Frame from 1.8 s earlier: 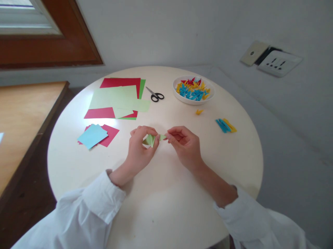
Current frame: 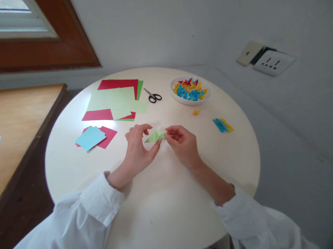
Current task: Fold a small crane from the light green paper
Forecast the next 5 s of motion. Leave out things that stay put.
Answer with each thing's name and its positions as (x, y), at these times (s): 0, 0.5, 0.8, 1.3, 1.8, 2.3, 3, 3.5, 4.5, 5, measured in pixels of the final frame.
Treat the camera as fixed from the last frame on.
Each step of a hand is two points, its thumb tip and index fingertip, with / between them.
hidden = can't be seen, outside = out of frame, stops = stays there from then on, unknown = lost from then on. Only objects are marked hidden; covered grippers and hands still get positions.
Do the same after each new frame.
left hand: (157, 139)/(152, 130) (154, 140)/(157, 140) (157, 142)/(158, 141) (161, 136)/(154, 133) (158, 139)/(153, 130) (158, 138)/(154, 131) (158, 137)/(154, 130) (158, 141)/(158, 133) (159, 136)/(160, 139) (159, 136)/(160, 139)
right hand: (164, 134)/(165, 131) (163, 137)/(162, 134) (162, 137)/(161, 133) (163, 136)/(163, 133) (164, 137)/(160, 137) (166, 137)/(158, 138) (163, 138)/(163, 131) (163, 138)/(162, 140) (162, 137)/(165, 133) (164, 134)/(165, 136)

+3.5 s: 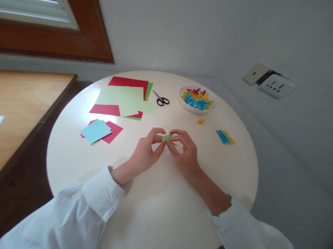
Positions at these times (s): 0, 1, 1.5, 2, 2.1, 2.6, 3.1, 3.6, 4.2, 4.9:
left hand: (164, 144)/(165, 135) (166, 139)/(166, 142) (166, 138)/(165, 142) (169, 141)/(165, 142) (168, 141)/(165, 142) (169, 141)/(165, 140) (169, 142)/(165, 139) (168, 141)/(166, 148) stops
right hand: (169, 141)/(168, 143) (168, 140)/(172, 137) (171, 138)/(171, 140) (170, 138)/(170, 141) (170, 139)/(170, 141) (170, 138)/(170, 141) stops

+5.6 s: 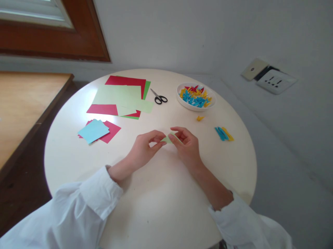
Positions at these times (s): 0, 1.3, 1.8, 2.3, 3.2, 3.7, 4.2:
light green folded paper: (168, 139) (173, 139) stops
right hand: (169, 135)/(170, 130) (167, 141)/(168, 138) (170, 139)/(171, 138) stops

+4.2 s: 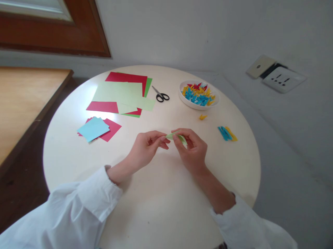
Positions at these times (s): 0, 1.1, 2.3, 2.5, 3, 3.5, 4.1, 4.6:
light green folded paper: (177, 138) (177, 139) (176, 140) (177, 140) (175, 140) (168, 137) (163, 134) (160, 139)
left hand: (167, 137)/(169, 140) (167, 137)/(170, 141) (170, 138)/(170, 143) (170, 138)/(170, 143) (171, 138)/(168, 144) (168, 138)/(166, 142) (162, 137)/(158, 137) (164, 138)/(165, 134)
right hand: (174, 136)/(174, 136) (173, 137)/(173, 137) (171, 139)/(171, 138) (171, 138)/(170, 138) (170, 139)/(169, 139) (168, 140)/(167, 139) (171, 137)/(167, 136) (170, 138)/(166, 136)

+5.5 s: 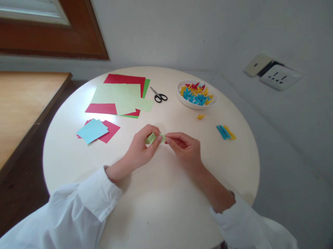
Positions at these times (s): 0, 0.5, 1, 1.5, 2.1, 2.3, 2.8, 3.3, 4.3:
left hand: (162, 137)/(158, 139) (161, 136)/(159, 137) (160, 136)/(158, 137) (162, 136)/(158, 138) (162, 135)/(158, 134) (159, 137)/(163, 135) (157, 137)/(162, 133) stops
right hand: (166, 139)/(165, 139) (165, 139)/(167, 138) (165, 139)/(168, 139) (166, 139)/(169, 140) (166, 138)/(170, 136) stops

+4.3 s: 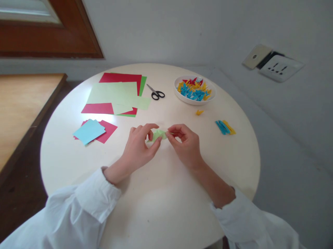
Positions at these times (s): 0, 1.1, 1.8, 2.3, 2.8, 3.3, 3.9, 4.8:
light green folded paper: (159, 135) (162, 131) (163, 132) (165, 131) (164, 136) (168, 135) (171, 138) (172, 139)
left hand: (157, 137)/(159, 130) (164, 133)/(158, 129) (161, 137)/(157, 129) (160, 135)/(157, 130) (162, 140)/(167, 135) (164, 137)/(163, 136) (165, 137)/(163, 139) (165, 139)/(163, 142)
right hand: (166, 134)/(168, 132) (167, 134)/(163, 133) (167, 134)/(163, 131) (171, 130)/(169, 128) (169, 133)/(167, 132) (160, 143)/(165, 131) (162, 140)/(168, 138) (165, 138)/(167, 142)

